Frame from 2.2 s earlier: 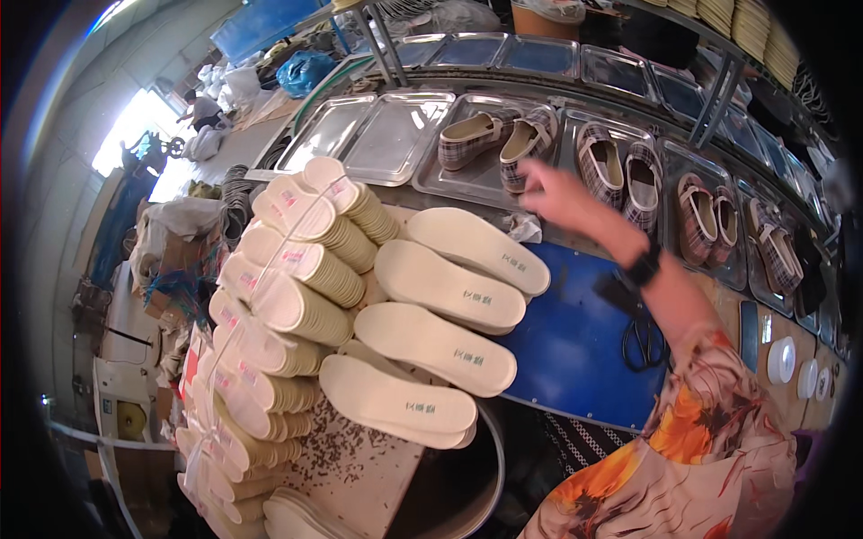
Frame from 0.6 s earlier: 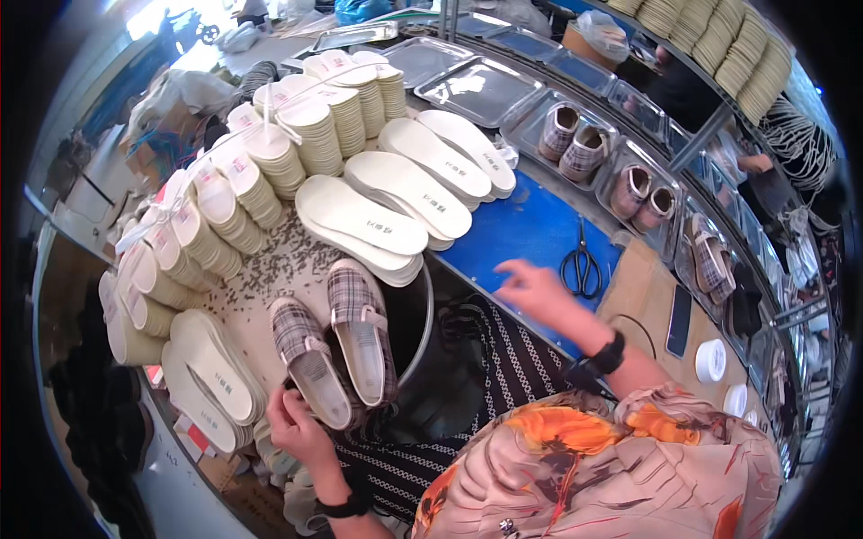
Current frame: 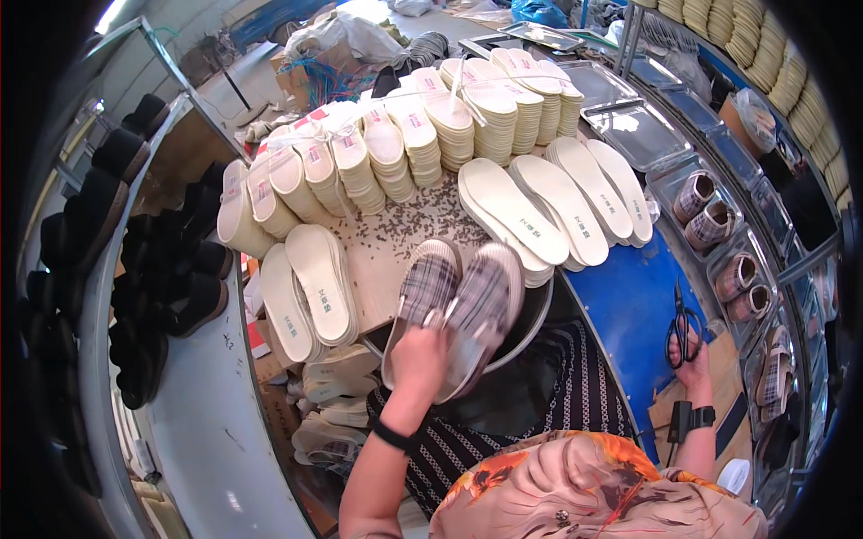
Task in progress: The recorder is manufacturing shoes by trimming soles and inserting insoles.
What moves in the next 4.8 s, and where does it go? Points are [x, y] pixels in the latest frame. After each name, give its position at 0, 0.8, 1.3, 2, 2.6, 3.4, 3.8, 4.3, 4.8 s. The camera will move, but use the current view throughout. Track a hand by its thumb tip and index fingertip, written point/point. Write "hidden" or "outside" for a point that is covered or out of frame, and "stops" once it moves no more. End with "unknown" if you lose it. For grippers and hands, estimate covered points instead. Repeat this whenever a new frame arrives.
black-handled scissors: [682, 327] [508, 359] [530, 367] [481, 389] [472, 396] [672, 343] [673, 359] [656, 370] [656, 370]
pair of brown plaid shoes: [453, 313] [407, 400] [395, 383] [359, 375] [395, 363] [436, 342] [435, 314] [438, 320] [431, 323]
left hand: [443, 332]/[434, 340] [387, 421]/[390, 409] [374, 407]/[377, 388] [356, 408]/[368, 384] [384, 388]/[401, 368] [424, 348]/[436, 347] [464, 371]/[436, 343] [470, 400]/[459, 376] [305, 186]/[290, 175]
right hand: [689, 324]/[680, 319] [516, 384]/[509, 354] [540, 389]/[536, 362] [498, 403]/[485, 370] [500, 405]/[482, 369] [669, 332]/[683, 319] [673, 356]/[687, 339] [655, 333]/[669, 312] [335, 180]/[329, 167]

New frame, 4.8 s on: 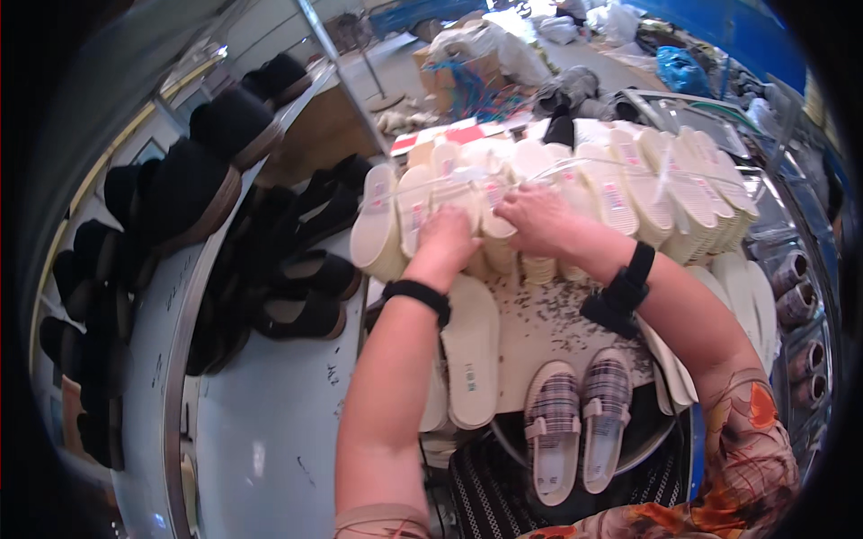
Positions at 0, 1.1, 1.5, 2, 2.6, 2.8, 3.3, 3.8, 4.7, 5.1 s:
pair of brown plaid shoes: [578, 424] [578, 424] [578, 424] [587, 420] [573, 395] [579, 380] [528, 461] outside hidden hidden
pair of purple plaid shoes: [793, 286] [793, 286] [793, 286] [793, 286] [793, 286] [793, 286] hidden hidden [778, 228] [789, 235]
white insole with pink label: [452, 209] outside [475, 531] [557, 447] [546, 449] hidden hidden hidden hidden hidden
white insole with pink label: [495, 199] [646, 371] [677, 419] [609, 465] [597, 412] [587, 437] [543, 516] hidden hidden hidden
left hand: [479, 234]/[463, 215] [462, 505]/[488, 485] [496, 501]/[508, 486] [541, 507]/[536, 489] [591, 447]/[571, 430] [590, 423]/[582, 427] [497, 508]/[496, 499] outside [593, 464]/[592, 453] [603, 459]/[601, 452]

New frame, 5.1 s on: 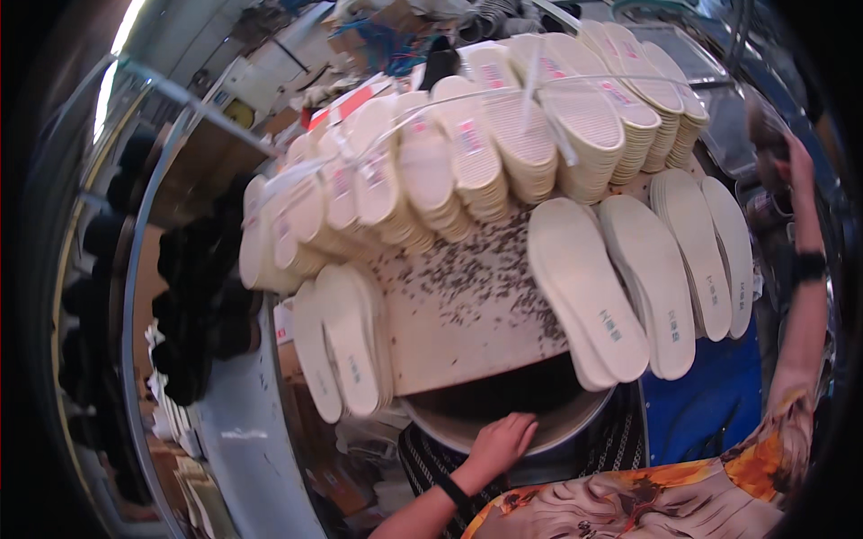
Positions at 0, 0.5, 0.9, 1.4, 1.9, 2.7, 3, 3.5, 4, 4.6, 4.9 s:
black-handled scissors: [728, 420] [728, 420] [704, 428] [717, 417] [538, 442] [576, 443] [535, 454] [534, 454] [507, 465] [717, 412] [668, 342]
pair of purple plaid shoes: [769, 141] [462, 450] [493, 437] [477, 426] [430, 506] [429, 464] [384, 462] [407, 462] [433, 436] [478, 413] outside
left hand: [533, 427]/[531, 418] [432, 426]/[419, 393] [449, 430]/[442, 426] [464, 422]/[460, 426] [413, 506]/[416, 488] [412, 470]/[416, 454] [369, 471]/[389, 451] [393, 470]/[413, 443] [419, 459]/[437, 443] [501, 458]/[475, 423] outside
right hand: [788, 129]/[782, 127] [476, 500]/[503, 501] [708, 436]/[730, 419] [710, 440]/[722, 418] [535, 509]/[532, 468] [565, 500]/[571, 468] [533, 507]/[539, 477] [538, 499]/[535, 476] [519, 506]/[511, 484] [703, 428]/[705, 412] [659, 386]/[652, 357]

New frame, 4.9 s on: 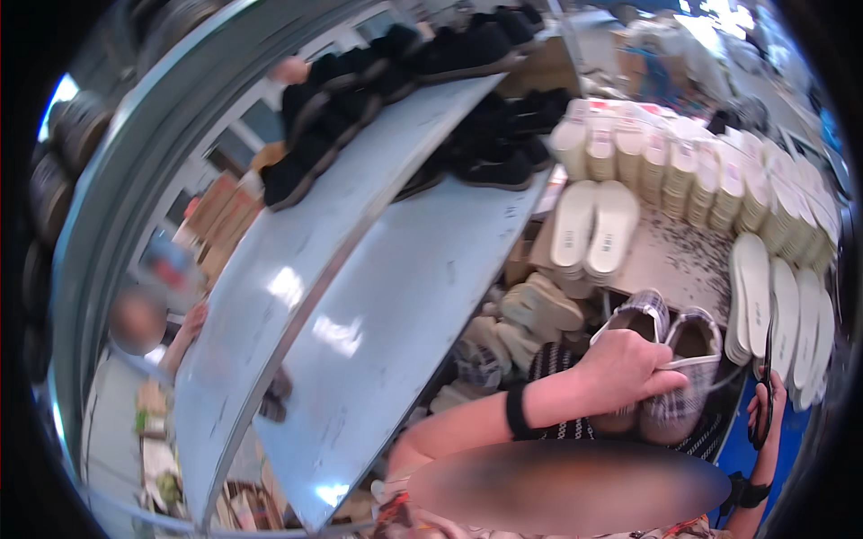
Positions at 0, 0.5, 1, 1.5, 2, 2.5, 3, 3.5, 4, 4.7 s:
black-handled scissors: [765, 384] [670, 350] [720, 340] hidden [825, 299] [756, 326] [628, 353] [707, 369] [697, 367] [680, 391]
pair of purple plaid shoes: [657, 364] [176, 309] hidden hidden hidden [191, 346] stops
pair of red plaid shoes: hidden hidden hidden hidden hidden hidden [673, 312] [671, 327] [616, 353] [622, 333]
left hand: [672, 383]/[640, 373] [148, 299]/[144, 319] [385, 283]/[398, 250] [656, 385]/[657, 378] [647, 399]/[644, 393] [677, 380]/[671, 379] [628, 314]/[643, 326] [673, 336]/[656, 331] [592, 356]/[598, 344] [595, 330]/[605, 322]
right hand: [760, 387]/[761, 370] [664, 368]/[662, 347] [714, 369]/[717, 330] unknown

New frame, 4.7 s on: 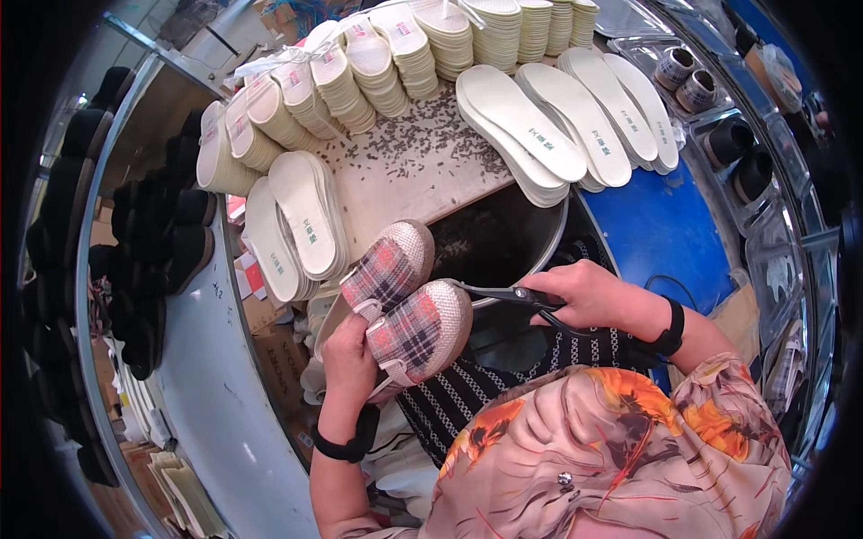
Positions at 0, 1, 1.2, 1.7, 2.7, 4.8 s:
black-handled scissors: [522, 294] [486, 306] [495, 302] [491, 316] [551, 243] hidden
pair of red plaid shoes: [402, 307] [361, 309] [373, 311] [401, 302] [447, 256] hidden
left hand: [375, 327]/[378, 309] [363, 336]/[377, 313] [373, 341]/[386, 317] [378, 308]/[410, 287] [489, 292]/[463, 276] [486, 317]/[479, 302]
right hand: [536, 325]/[526, 290] [511, 327]/[497, 290] [514, 326]/[503, 292] [513, 338]/[500, 305] [541, 262]/[533, 227] unknown

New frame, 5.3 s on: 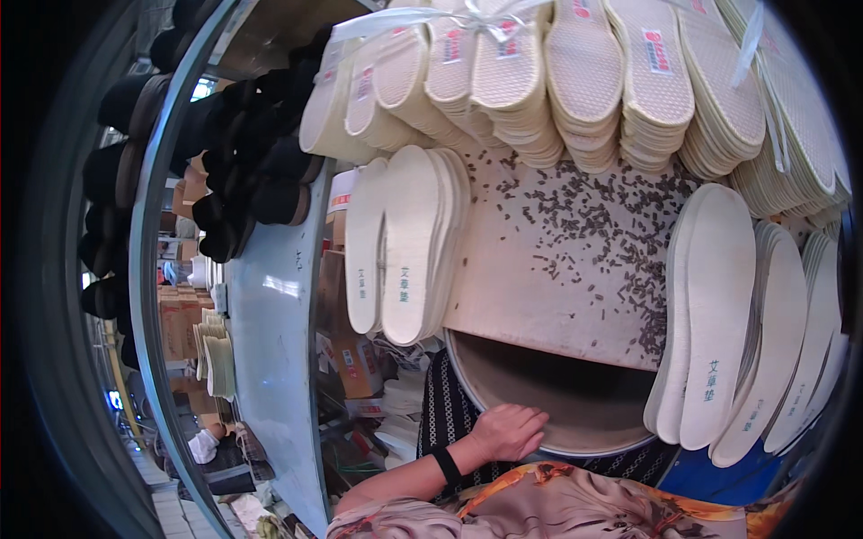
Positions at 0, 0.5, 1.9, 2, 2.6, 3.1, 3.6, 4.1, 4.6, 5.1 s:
black-handled scissors: hidden hidden [567, 483] [566, 483] [548, 491] [512, 485] [511, 487] [507, 495] [720, 502] hidden
pair of navy plaid shoes: hidden hidden [450, 467] [450, 466] [453, 430] [414, 387] [444, 391] [473, 379] [522, 387] [531, 370]
left hand: [539, 432]/[545, 416] [557, 422]/[556, 409] [426, 443]/[432, 431] [427, 445]/[433, 433] [429, 424]/[435, 411] [389, 403]/[415, 394] [428, 434]/[446, 411] [441, 387]/[475, 379] [472, 468]/[491, 433] [541, 109]/[510, 77]

